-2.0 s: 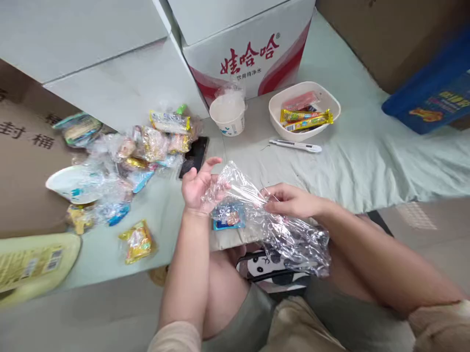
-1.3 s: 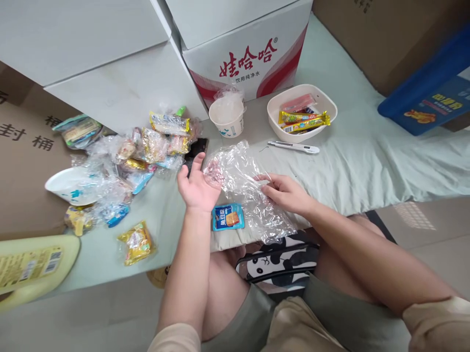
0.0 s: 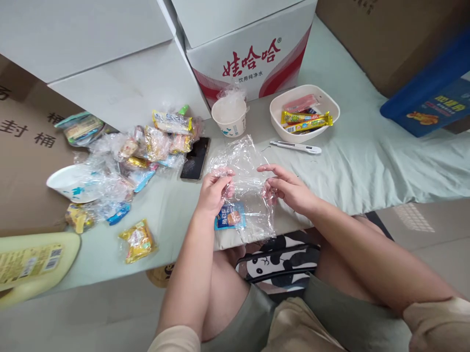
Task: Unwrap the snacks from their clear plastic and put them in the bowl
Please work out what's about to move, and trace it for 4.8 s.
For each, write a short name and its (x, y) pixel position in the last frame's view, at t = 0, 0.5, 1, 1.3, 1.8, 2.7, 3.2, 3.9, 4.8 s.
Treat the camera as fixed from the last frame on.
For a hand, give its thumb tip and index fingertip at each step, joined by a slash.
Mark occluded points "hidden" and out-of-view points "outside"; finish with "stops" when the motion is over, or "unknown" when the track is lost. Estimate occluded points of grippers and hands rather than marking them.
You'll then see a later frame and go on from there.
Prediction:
clear plastic wrap: (246, 186) (251, 187) (258, 199) (259, 198) (260, 193) (260, 185) (255, 188) (257, 176) (258, 179)
left hand: (235, 178)/(232, 177) (241, 184)/(242, 181) (255, 195)/(257, 188) (253, 193)/(256, 190) (241, 182)/(247, 183) (252, 185)/(249, 177) (242, 185)/(245, 178) (240, 177)/(232, 177) (248, 179)/(243, 178)
right hand: (265, 181)/(255, 173) (264, 183)/(257, 175) (261, 187)/(255, 182) (260, 185)/(256, 183) (268, 168)/(270, 189) (267, 178)/(266, 161) (265, 186)/(264, 182) (270, 180)/(268, 170) (265, 183)/(264, 176)

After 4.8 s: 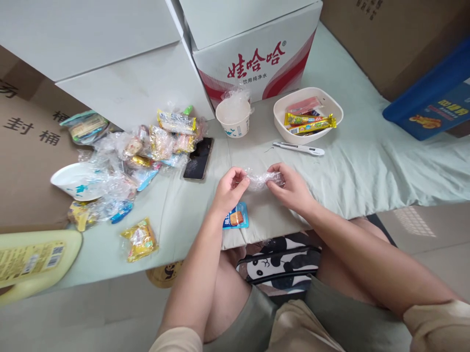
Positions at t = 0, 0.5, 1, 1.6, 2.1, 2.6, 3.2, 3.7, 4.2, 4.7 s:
clear plastic wrap: (261, 179) (262, 184) (263, 183) (262, 188) (262, 189) (262, 189) (262, 191) (261, 190) (261, 187) (261, 184)
left hand: (252, 179)/(247, 179) (255, 183)/(252, 183) (256, 184)/(253, 184) (255, 187)/(256, 188) (255, 187)/(257, 187) (255, 187)/(257, 187) (255, 188)/(257, 188) (255, 189)/(258, 190) (263, 195)/(259, 186) (260, 190)/(255, 183)
right hand: (269, 183)/(268, 176) (265, 190)/(261, 184) (268, 189)/(263, 183) (266, 193)/(261, 187) (266, 194)/(261, 188) (265, 194)/(259, 189) (265, 194)/(259, 190) (265, 195)/(259, 190) (265, 193)/(259, 187) (257, 192)/(257, 182)

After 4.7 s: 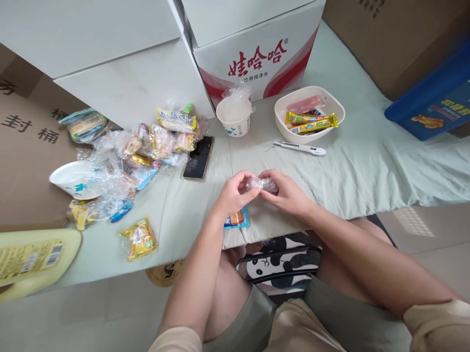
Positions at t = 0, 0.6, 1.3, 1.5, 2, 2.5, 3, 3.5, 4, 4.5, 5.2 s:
left hand: (260, 190)/(256, 183) (259, 185)/(252, 189) (262, 185)/(250, 190) (262, 187)/(248, 192) (258, 183)/(250, 184) (254, 182)/(247, 183) (254, 182)/(246, 183) (255, 183)/(249, 185) (256, 189)/(255, 190) (257, 187)/(253, 187) (257, 183)/(252, 181)
right hand: (258, 191)/(258, 181) (257, 194)/(256, 188) (257, 194)/(255, 188) (259, 196)/(254, 189) (260, 190)/(255, 183) (264, 183)/(261, 180) (267, 186)/(261, 182) (266, 187)/(261, 183) (263, 193)/(262, 192) (264, 192)/(262, 190) (258, 189)/(257, 174)

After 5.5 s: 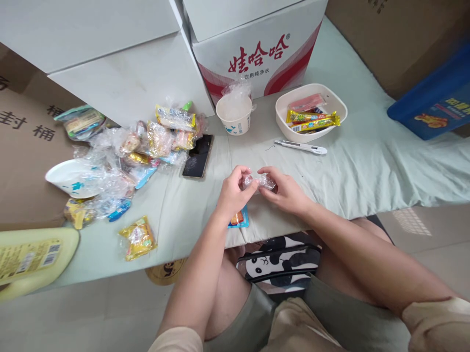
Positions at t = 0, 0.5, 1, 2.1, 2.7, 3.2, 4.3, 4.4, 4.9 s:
left hand: (258, 181)/(251, 176) (256, 180)/(253, 180) (259, 188)/(253, 172) (249, 179)/(244, 170) (259, 184)/(254, 175) (255, 181)/(251, 169) (257, 187)/(258, 181) (257, 190)/(259, 184) (261, 188)/(257, 174)
right hand: (261, 190)/(257, 176) (262, 187)/(257, 178) (263, 184)/(259, 176) (259, 185)/(259, 168) (260, 186)/(258, 179) (259, 184)/(259, 166) (262, 188)/(259, 182) stops

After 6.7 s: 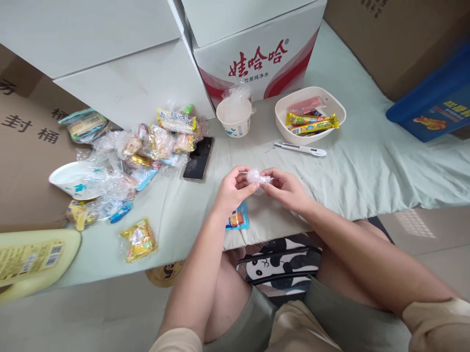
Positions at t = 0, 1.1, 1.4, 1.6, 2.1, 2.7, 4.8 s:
left hand: (262, 185)/(252, 173) (254, 184)/(249, 179) (251, 184)/(247, 181) (251, 182)/(246, 180) (210, 170)/(207, 168) (212, 178)/(210, 173) (255, 101)/(248, 103)
right hand: (259, 183)/(256, 181) (262, 188)/(257, 181) (261, 188)/(255, 181) (258, 192)/(252, 176) (262, 186)/(255, 178) (262, 187)/(255, 179) (253, 168)/(246, 162)

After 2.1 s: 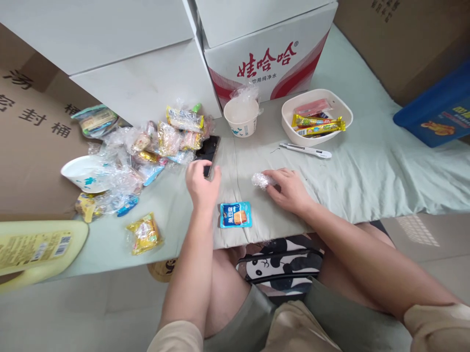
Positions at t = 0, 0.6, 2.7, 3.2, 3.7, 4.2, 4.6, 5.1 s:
yellow and white wrapped snack: (185, 118) (185, 118) hidden (187, 120) (189, 110) (242, 172) (249, 165) (254, 172)
white utility knife: (306, 151) (306, 151) (306, 151) (306, 151) (306, 151) (299, 159) (271, 169) (297, 162)
left hand: (216, 168)/(213, 165) (217, 175)/(216, 170) (263, 101)/(256, 102) (186, 128)/(178, 111) (202, 128)/(191, 121) (235, 167)/(247, 164) (250, 168)/(245, 156) (256, 179)/(242, 157)
right hand: (267, 185)/(260, 177) (267, 186)/(260, 178) (259, 167)/(252, 161) (259, 183)/(251, 179) (272, 170)/(264, 165) (302, 162)/(300, 159) (268, 174)/(266, 176) (282, 174)/(282, 157)

